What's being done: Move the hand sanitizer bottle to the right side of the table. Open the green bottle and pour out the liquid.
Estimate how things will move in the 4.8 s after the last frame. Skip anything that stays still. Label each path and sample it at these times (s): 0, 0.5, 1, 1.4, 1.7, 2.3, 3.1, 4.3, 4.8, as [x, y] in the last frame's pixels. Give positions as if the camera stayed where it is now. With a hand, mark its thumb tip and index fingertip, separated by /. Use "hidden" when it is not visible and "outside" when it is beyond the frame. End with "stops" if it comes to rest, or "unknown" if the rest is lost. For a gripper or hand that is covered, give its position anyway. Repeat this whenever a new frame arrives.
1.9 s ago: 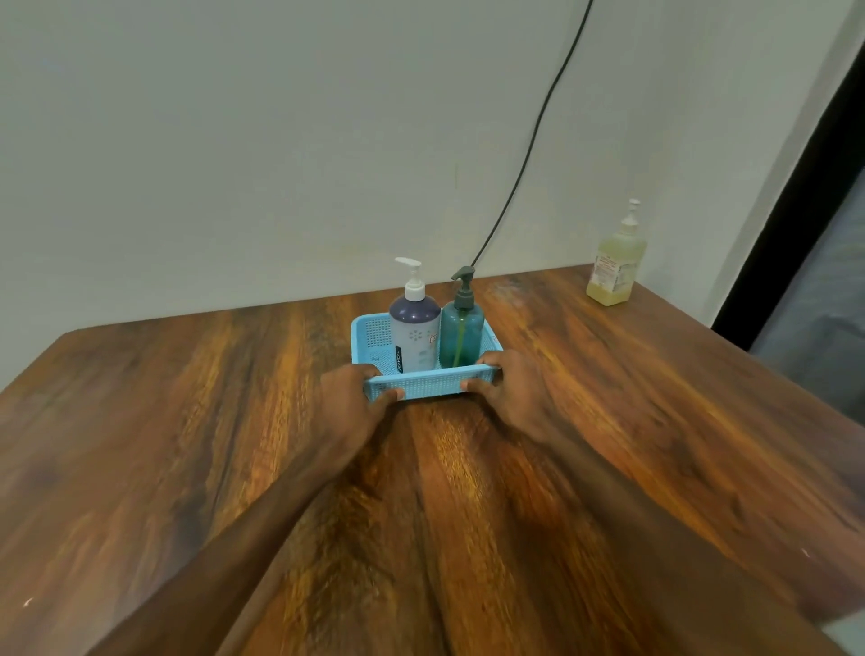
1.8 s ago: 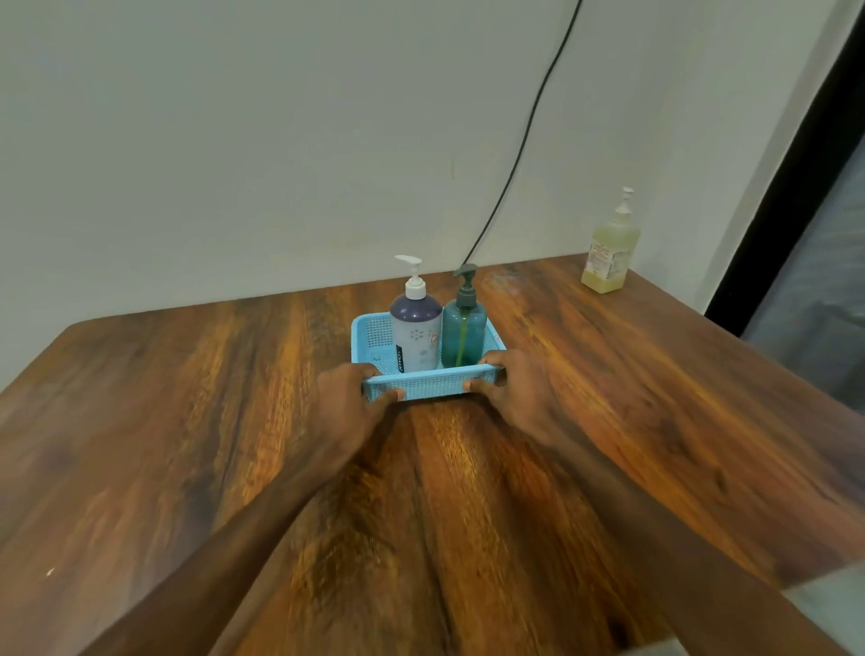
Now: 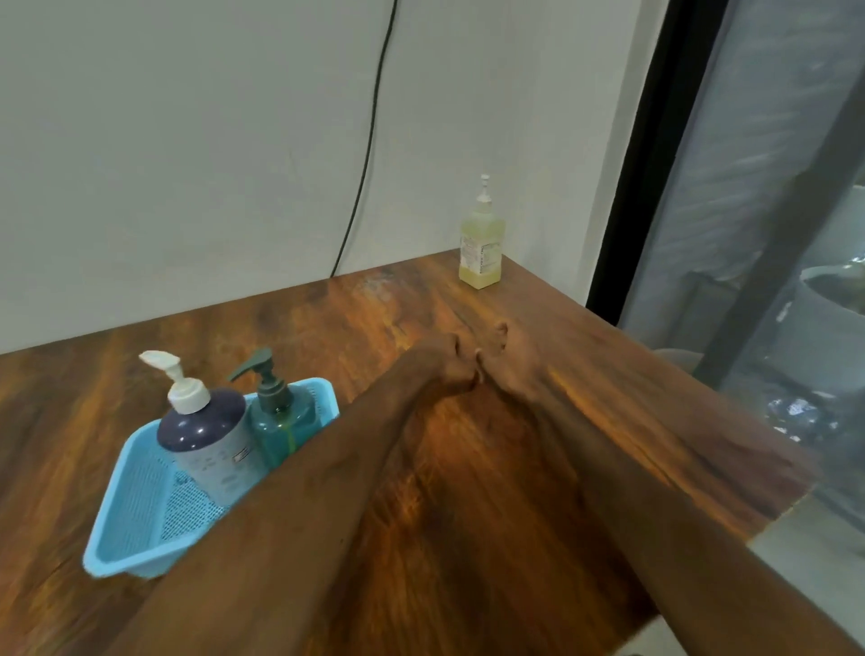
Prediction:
green translucent bottle: [285, 425] [285, 425] [285, 425] [285, 425] [285, 425] [285, 425] [285, 425] [292, 433] [323, 571]
green pump head with yellow tube: [270, 385] [270, 385] [270, 385] [270, 385] [270, 385] [270, 385] [270, 385] [291, 357] [314, 506]
whitish hand sanitizer bottle: [481, 249] [483, 243] [487, 259] [500, 306] [512, 393] [511, 455] stops
white pump head with tube: [484, 195] [485, 195] [491, 203] [513, 235] [527, 303] [519, 364] stops
right hand: [479, 351]/[494, 332] [464, 270]/[501, 255] [468, 277]/[504, 260] [470, 338]/[518, 310] [480, 433]/[541, 382] [470, 500]/[539, 440] [486, 536]/[556, 472] [240, 452]/[307, 368] [272, 612]/[338, 495]

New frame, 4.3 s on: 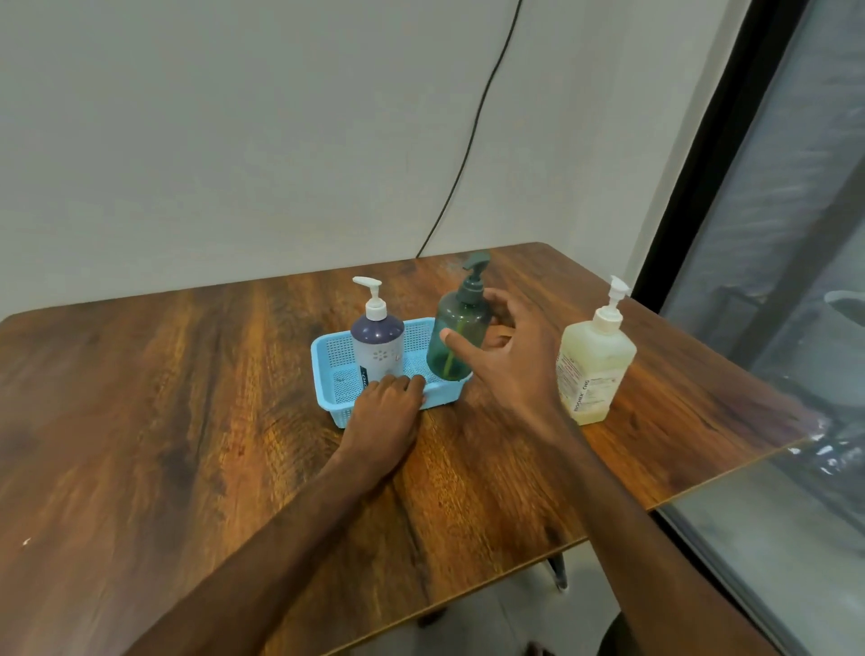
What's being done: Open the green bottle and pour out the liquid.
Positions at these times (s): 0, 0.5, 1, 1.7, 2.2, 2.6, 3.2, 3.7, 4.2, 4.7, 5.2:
green translucent bottle: [458, 335] [471, 424] [468, 418] [461, 416] stops
green pump head with yellow tube: [472, 284] [476, 377] [480, 377] [467, 371] [463, 370] [466, 372] [466, 371] [465, 371] [475, 350] [485, 311] [542, 247]
left hand: [426, 398]/[422, 385] [447, 457]/[445, 379] [500, 430]/[483, 373] [483, 424]/[485, 382] [480, 422]/[483, 377] [490, 421]/[479, 377] [488, 421]/[478, 372] [488, 420]/[482, 374] [491, 420]/[482, 381] stops
right hand: [446, 333]/[480, 292] [458, 428]/[489, 373] [469, 392]/[487, 359] [455, 387]/[463, 368] [447, 389]/[468, 352] [456, 392]/[473, 350] [450, 395]/[467, 348] [458, 393]/[471, 349] [462, 368]/[475, 336] [473, 326]/[487, 295] [533, 249]/[556, 225]

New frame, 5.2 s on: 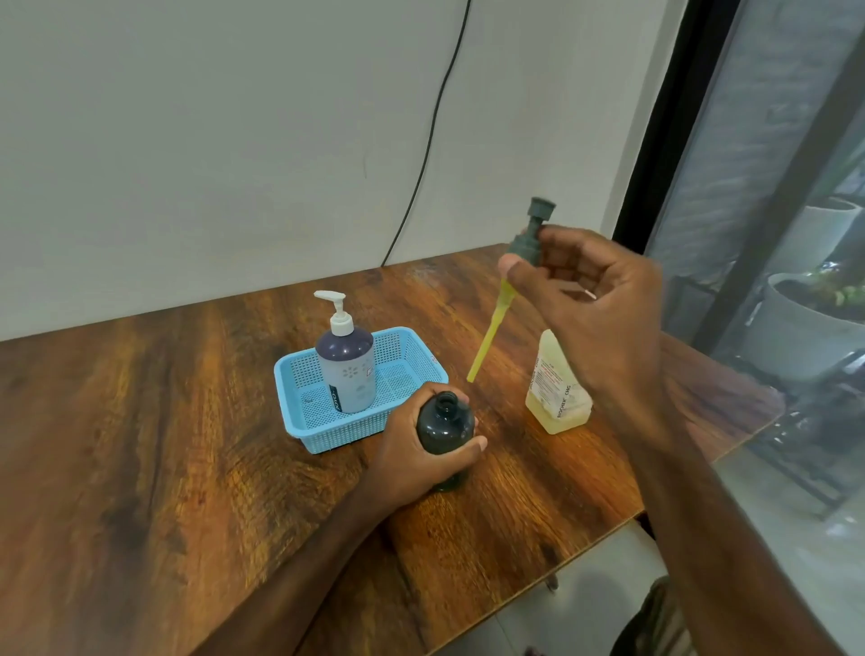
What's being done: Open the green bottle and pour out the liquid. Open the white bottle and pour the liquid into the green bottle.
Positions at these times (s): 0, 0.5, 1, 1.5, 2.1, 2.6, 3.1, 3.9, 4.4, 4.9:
green pump head with yellow tube: [522, 254] [491, 380] [481, 409] [485, 413] [486, 397] stops
whitish hand sanitizer bottle: [558, 385] [558, 385] [558, 385] [558, 385] [558, 385] [558, 385] [583, 381] [578, 390] stops
left hand: [482, 438]/[463, 399] [487, 446]/[461, 397] [490, 451]/[460, 402] [495, 452]/[435, 365] [484, 429]/[433, 363] [589, 410]/[588, 363] [602, 392]/[565, 321] [612, 392]/[568, 332] [619, 389]/[567, 331] [625, 388]/[570, 331]
right hand: [514, 257]/[535, 230] [477, 383]/[487, 349] [472, 421]/[482, 396] [486, 427]/[493, 401] [497, 417]/[505, 401] [581, 378]/[619, 351] [566, 397]/[584, 363] [571, 334]/[588, 320] [578, 344]/[595, 311] [577, 336]/[600, 302]

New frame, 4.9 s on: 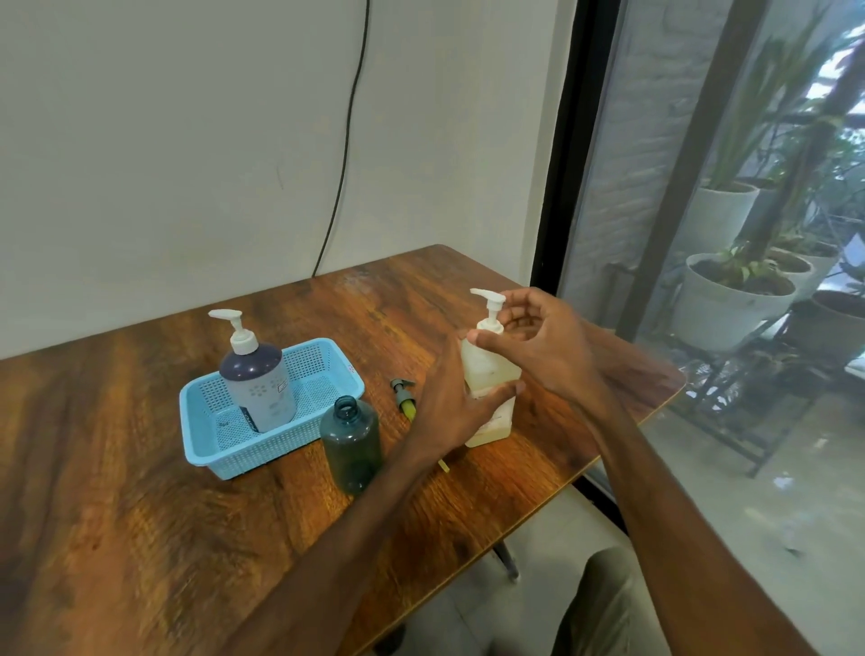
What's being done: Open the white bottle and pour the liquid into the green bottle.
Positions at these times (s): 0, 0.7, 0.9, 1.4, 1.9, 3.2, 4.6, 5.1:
white pump head with tube: [491, 322] [492, 324] [492, 321] [490, 322] [489, 323] [513, 240] hidden hidden
right hand: [472, 335]/[495, 300] [474, 346]/[492, 301] [486, 341]/[494, 293] [473, 336]/[493, 288] [477, 340]/[491, 309] [497, 247]/[514, 223] unknown

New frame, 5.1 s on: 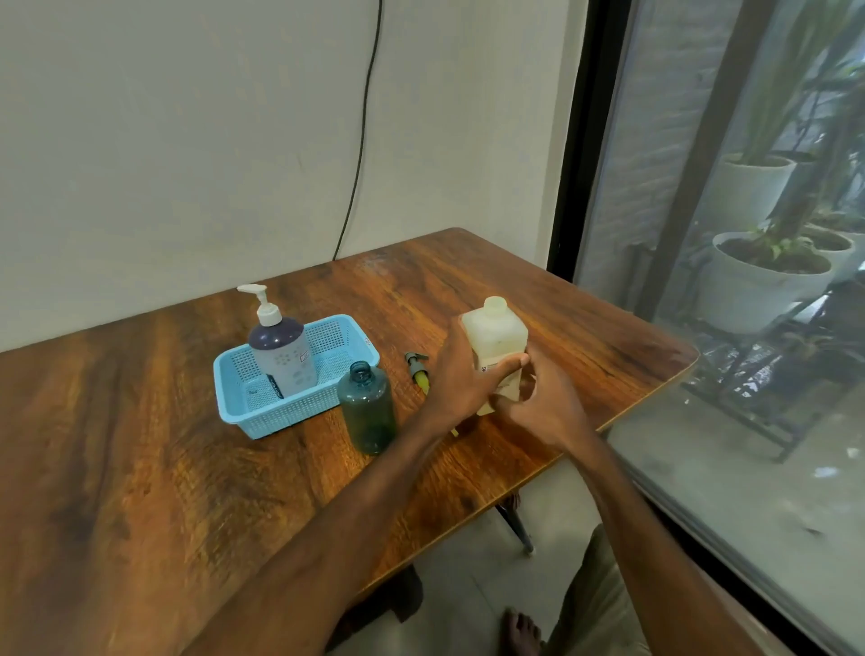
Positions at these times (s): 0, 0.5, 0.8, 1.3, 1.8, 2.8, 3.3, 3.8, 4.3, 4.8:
green translucent bottle: [366, 408] [366, 408] [366, 408] [375, 401] [377, 420] [385, 430] [388, 430] [385, 429] [383, 429] [378, 427]
whitish hand sanitizer bottle: [496, 352] [489, 358] [490, 379] [499, 386] [483, 401] [477, 411] [472, 411] [474, 408] [470, 402] [470, 393]
left hand: [529, 359]/[478, 317] [427, 405]/[396, 352] [409, 413]/[343, 359] [406, 411]/[368, 354] [416, 442]/[379, 373] [419, 460]/[394, 383] [419, 460]/[397, 383] [419, 459]/[397, 387] [416, 458]/[392, 386] [415, 456]/[391, 393]
right hand: [496, 401]/[506, 368] [460, 376]/[495, 333] [457, 403]/[501, 348] [468, 406]/[513, 356] [459, 438]/[492, 367] [470, 464]/[474, 377] [470, 463]/[471, 387] [475, 457]/[476, 378] [465, 447]/[464, 360] [469, 436]/[464, 354]

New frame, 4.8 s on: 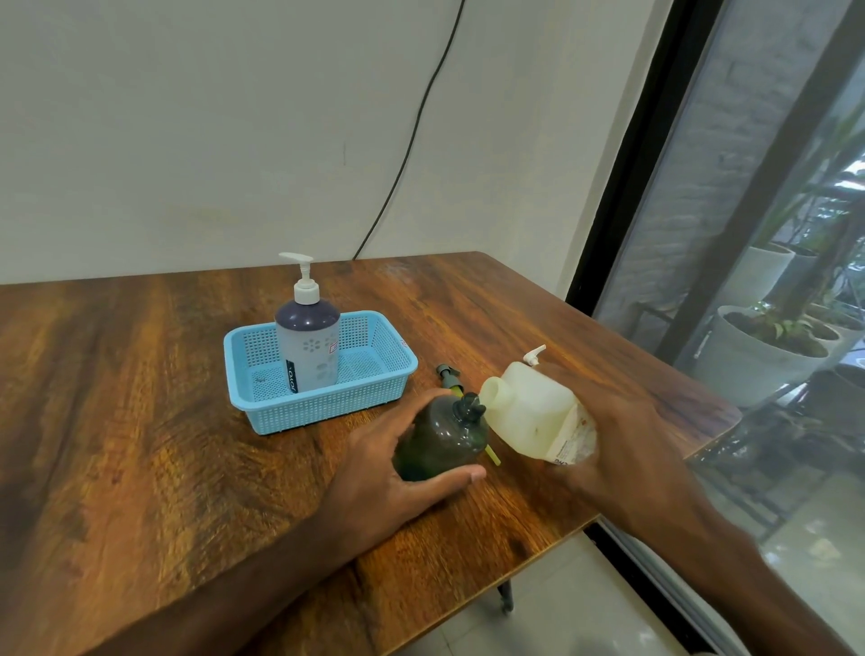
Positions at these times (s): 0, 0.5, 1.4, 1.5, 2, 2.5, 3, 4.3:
left hand: [479, 480]/[461, 400] [477, 475]/[460, 397] [476, 479]/[453, 390] [475, 479]/[453, 392] [475, 479]/[453, 394] [475, 478]/[452, 390] [476, 479]/[454, 393] [476, 477]/[448, 387]
right hand: [531, 466]/[538, 370] [529, 460]/[537, 365] [535, 456]/[535, 360] [533, 454]/[535, 361] [527, 451]/[535, 357] [531, 451]/[534, 357] [532, 452]/[534, 356] [533, 444]/[533, 353]

